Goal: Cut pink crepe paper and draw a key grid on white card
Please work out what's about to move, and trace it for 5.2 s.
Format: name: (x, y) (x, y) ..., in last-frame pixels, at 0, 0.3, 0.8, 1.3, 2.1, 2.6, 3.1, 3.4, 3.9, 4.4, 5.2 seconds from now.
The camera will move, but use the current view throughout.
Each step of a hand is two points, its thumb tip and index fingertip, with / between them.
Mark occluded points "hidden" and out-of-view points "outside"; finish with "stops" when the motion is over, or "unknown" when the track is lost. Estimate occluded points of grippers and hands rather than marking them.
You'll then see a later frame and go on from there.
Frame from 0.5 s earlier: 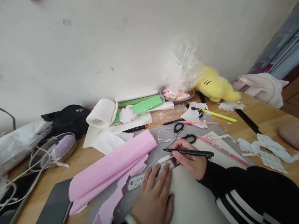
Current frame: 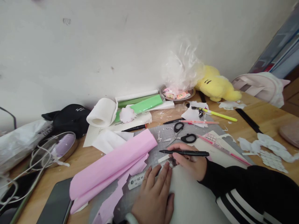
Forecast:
black marker pen: (185, 152) (184, 150) (180, 152) (180, 153) (182, 150) (186, 146) (188, 145) (189, 145) (186, 147) (185, 148) (184, 149)
right hand: (173, 153)/(168, 151) (173, 151)/(171, 150) (171, 155)/(170, 157) (171, 155)/(171, 157) (173, 153)/(174, 156) (177, 149)/(179, 152) (179, 149)/(182, 152) (179, 146)/(181, 150) (175, 150)/(177, 152) (174, 151)/(176, 153) (174, 152)/(175, 154)

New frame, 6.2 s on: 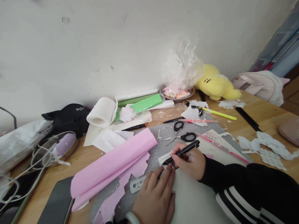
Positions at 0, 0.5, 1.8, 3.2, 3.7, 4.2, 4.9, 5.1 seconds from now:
black marker pen: (181, 152) (188, 146) (184, 149) (182, 154) (183, 153) (189, 147) (186, 154) (186, 156)
metal ruler: (173, 165) (174, 164) (176, 167) (175, 167) (176, 167) (177, 167) (185, 183) (185, 183)
left hand: (173, 194)/(177, 170) (172, 195)/(176, 171) (179, 202)/(179, 174) (179, 201)/(179, 174) (179, 201)/(179, 174) (177, 200)/(179, 174) (179, 205)/(188, 192) (183, 210)/(185, 185)
right hand: (172, 155)/(173, 158) (179, 151)/(181, 153) (175, 152)/(176, 155) (173, 158)/(173, 161) (174, 158)/(175, 160) (181, 154)/(183, 156) (174, 158)/(170, 155) (174, 159)/(171, 157)

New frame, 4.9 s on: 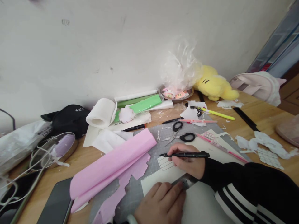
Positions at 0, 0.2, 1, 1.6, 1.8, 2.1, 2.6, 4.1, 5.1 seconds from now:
left hand: (178, 205)/(187, 192) (182, 209)/(184, 185) (184, 214)/(184, 185) unknown

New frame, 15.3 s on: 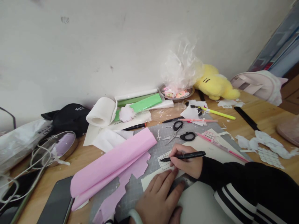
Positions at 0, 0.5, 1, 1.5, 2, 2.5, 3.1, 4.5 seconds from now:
black marker pen: (183, 156) (184, 156) (184, 154) (183, 153) (186, 153) (185, 153) (186, 151) (186, 150)
right hand: (171, 159)/(172, 160) (173, 159)/(173, 160) (172, 157)/(174, 158) (172, 156)/(173, 156) (174, 155)/(175, 156) (173, 156)/(174, 157) (175, 155)/(176, 156) (175, 153)/(176, 154)

